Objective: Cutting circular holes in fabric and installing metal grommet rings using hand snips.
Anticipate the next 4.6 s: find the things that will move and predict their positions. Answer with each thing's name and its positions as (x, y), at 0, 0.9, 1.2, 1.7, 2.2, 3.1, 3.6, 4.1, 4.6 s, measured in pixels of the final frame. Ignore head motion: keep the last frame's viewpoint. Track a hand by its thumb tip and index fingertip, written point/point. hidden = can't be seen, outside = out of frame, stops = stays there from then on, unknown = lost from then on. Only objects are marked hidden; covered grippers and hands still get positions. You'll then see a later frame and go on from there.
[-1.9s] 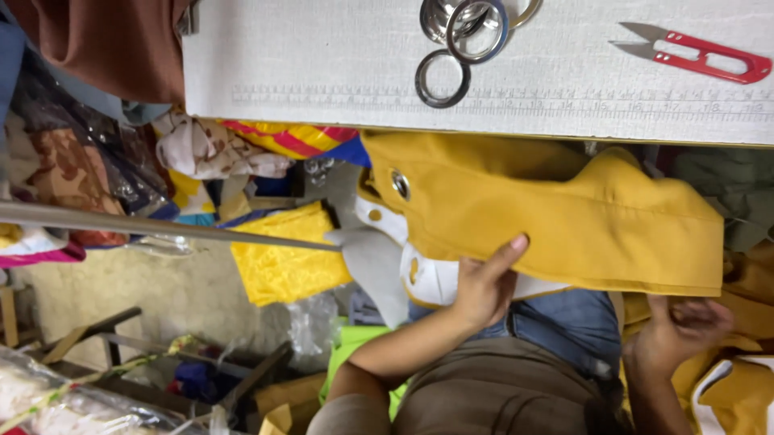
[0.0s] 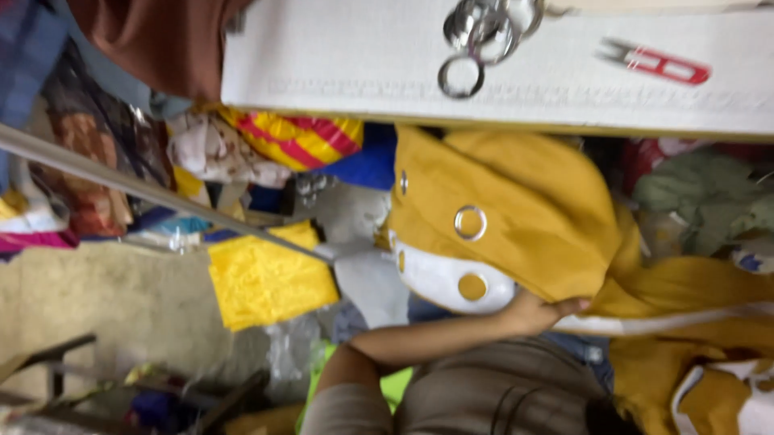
mustard yellow curtain fabric: (520, 224) (534, 232) (544, 219) (531, 195) (531, 200) stops
red thread snips: (656, 62) (656, 62) (656, 62) (620, 234) (617, 232) (597, 234) (611, 235) (625, 237) (640, 238)
left hand: (587, 305)/(585, 280) (546, 272)/(547, 239) (536, 196)/(534, 184) (581, 204)/(564, 191) (579, 211)/(567, 202) (587, 218)/(577, 207) (595, 222)/(588, 210) (593, 218)/(582, 206) (597, 227)/(587, 202)
right hand: (700, 286)/(694, 241) (535, 197)/(539, 170) (618, 130)/(681, 40) (598, 229)/(607, 222) (607, 218)/(605, 215) (611, 229)/(592, 253) (599, 229)/(599, 250) (597, 222)/(599, 244) (607, 230)/(606, 238)

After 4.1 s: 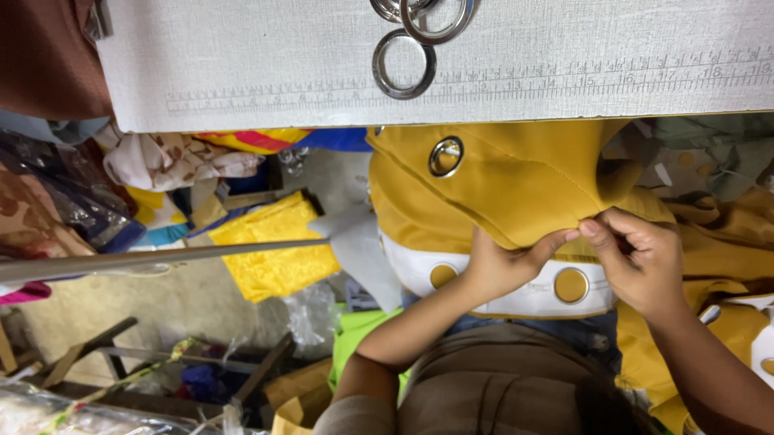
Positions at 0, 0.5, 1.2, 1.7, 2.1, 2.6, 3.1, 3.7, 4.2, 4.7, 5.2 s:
red thread snips: (621, 233) (640, 236) (625, 246) hidden hidden hidden (590, 237) (597, 235) (612, 242) (619, 236) (610, 244)
left hand: (575, 232)/(562, 215) (580, 240)/(568, 208) (572, 251)/(575, 216) (564, 257)/(566, 229) (564, 267)/(562, 239) (561, 256)/(546, 246) (569, 244)/(555, 228) (567, 237)/(564, 226) (572, 241)/(565, 223) (567, 237)/(562, 219) (570, 239)/(567, 223)
right hand: (586, 222)/(589, 246) (599, 230)/(599, 236) (585, 244)/(590, 241) (569, 265)/(632, 254) (619, 245)/(632, 274) (596, 245)/(631, 259) (571, 248)/(645, 256) (579, 233)/(619, 236) (577, 243)/(605, 224) (585, 244)/(624, 224) (571, 255)/(625, 239)

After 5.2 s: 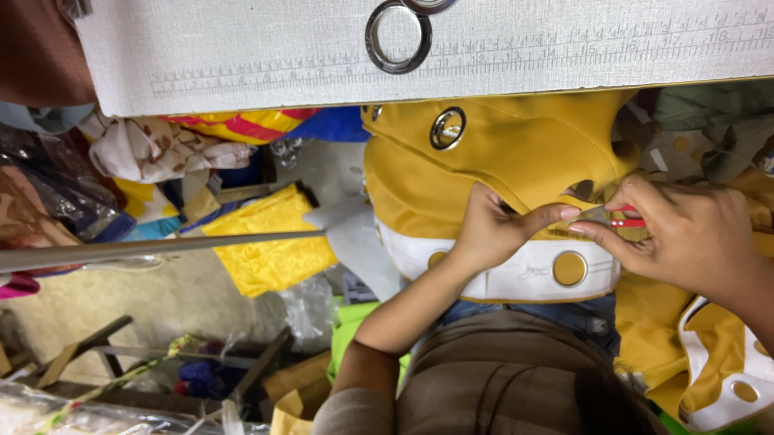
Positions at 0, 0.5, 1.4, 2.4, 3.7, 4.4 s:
mustard yellow curtain fabric: (508, 175) (507, 172) (512, 170) (520, 173) (526, 178) (523, 179)
red thread snips: (617, 217) (619, 213) (621, 215) (649, 225) hidden (710, 211)
left hand: (576, 213)/(573, 197) (576, 209)/(572, 193) (564, 192)/(572, 175) (577, 207)/(581, 194) (600, 205)/(604, 183) (587, 202)/(589, 178)
right hand: (575, 233)/(630, 215) (580, 220)/(619, 199) (582, 228)/(622, 202) (606, 209)/(649, 216) (621, 200)/(653, 226) outside/(713, 201)

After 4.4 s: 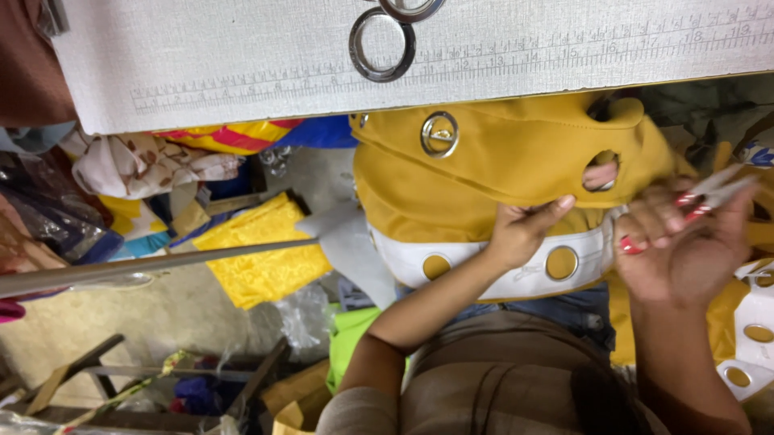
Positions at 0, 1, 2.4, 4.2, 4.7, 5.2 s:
mustard yellow curtain fabric: (508, 181) (466, 187) (499, 167) (496, 216) (518, 190) (511, 195)
red thread snips: (687, 208) outside outside outside outside (710, 4)
dark metal grommet ring: (382, 45) (435, 82) hidden hidden hidden hidden
shiny silver grommet ring: (411, 6) (502, 188) (534, 186) (340, 162) (354, 155) (350, 158)
left hand: (571, 201)/(572, 178) (504, 194)/(474, 229) (522, 180)/(518, 169) (441, 308)/(451, 278) (475, 204)/(472, 174) (427, 224)/(472, 182)
right hand: (753, 183)/(689, 198) (428, 124)/(412, 113) (548, 177)/(576, 185) (637, 92)/(677, 80) (747, 62)/(753, 24) (679, 20)/outside

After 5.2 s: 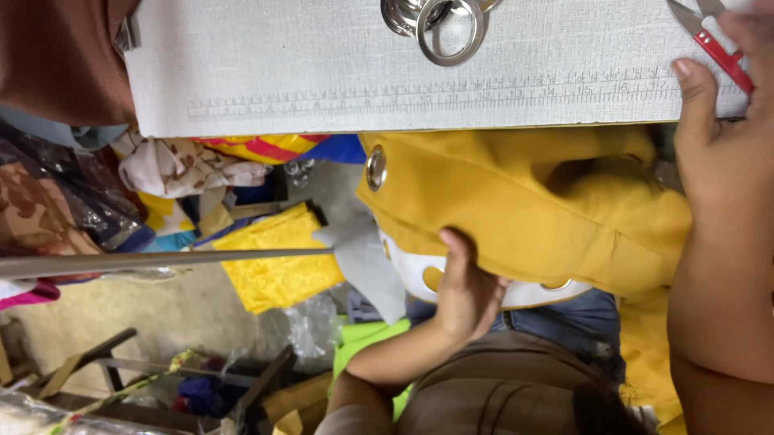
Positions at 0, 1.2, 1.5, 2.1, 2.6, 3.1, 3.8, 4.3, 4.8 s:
mustard yellow curtain fabric: (526, 211) (516, 201) (513, 202) (516, 206) (516, 206) (518, 203) (513, 205) stops
red thread snips: (718, 46) (560, 216) (551, 216) hidden hidden (572, 222) (617, 237) (620, 232) (628, 233)
shiny silver grommet ring: (376, 168) (391, 165) (392, 164) (397, 167) (401, 167) (399, 166) (408, 166) (411, 167) (416, 169)
left hand: (444, 234)/(489, 197) (548, 221)/(538, 213) (538, 211)/(531, 210) (554, 233)/(549, 217) (555, 232)/(552, 226) (554, 226)/(547, 218) (561, 237)/(554, 220) (566, 236)/(560, 214) (570, 244)/(564, 213)
right hand: (692, 58)/(725, 22) (572, 227)/(571, 215) (564, 215)/(560, 205) (572, 228)/(584, 264) (573, 226)/(577, 261) (586, 225)/(577, 248) (576, 236)/(575, 238) (576, 237)/(594, 228) (586, 239)/(603, 236)

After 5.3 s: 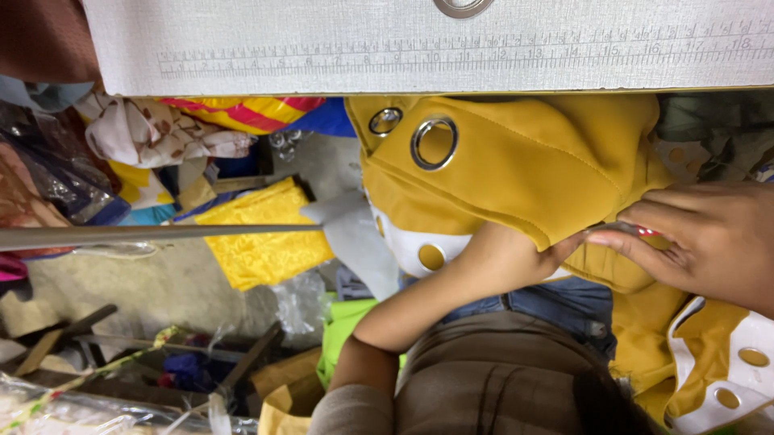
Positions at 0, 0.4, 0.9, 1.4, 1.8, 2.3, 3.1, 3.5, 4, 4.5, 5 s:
mustard yellow curtain fabric: (520, 184) (521, 185) (522, 188) (529, 185) (538, 184) (532, 183) (531, 178) (534, 179) stops
red thread snips: (641, 231) (606, 226) (608, 221) (609, 219) (654, 220) (624, 225) (653, 234) (652, 242) (680, 237) (663, 245) (665, 244)
shiny silver grommet ring: (434, 143) (442, 146) (434, 149) (424, 145) (411, 138) (420, 139) (427, 136) (431, 135) stops
left hand: (586, 231)/(587, 197) (580, 232)/(579, 197) (574, 229)/(569, 198) (585, 233)/(577, 204) (568, 230)/(585, 209) (563, 237)/(575, 212) (591, 225)/(613, 206) (591, 225)/(610, 203) (585, 218)/(594, 191) stops
right hand: (593, 237)/(644, 239) (587, 232)/(651, 247) (585, 227)/(662, 239) (582, 233)/(664, 234) (609, 243)/(678, 216) (585, 237)/(676, 239) (608, 235)/(629, 215) (607, 228)/(644, 248) (634, 244)/(689, 203) (622, 232)/(675, 229) (623, 226)/(665, 234)

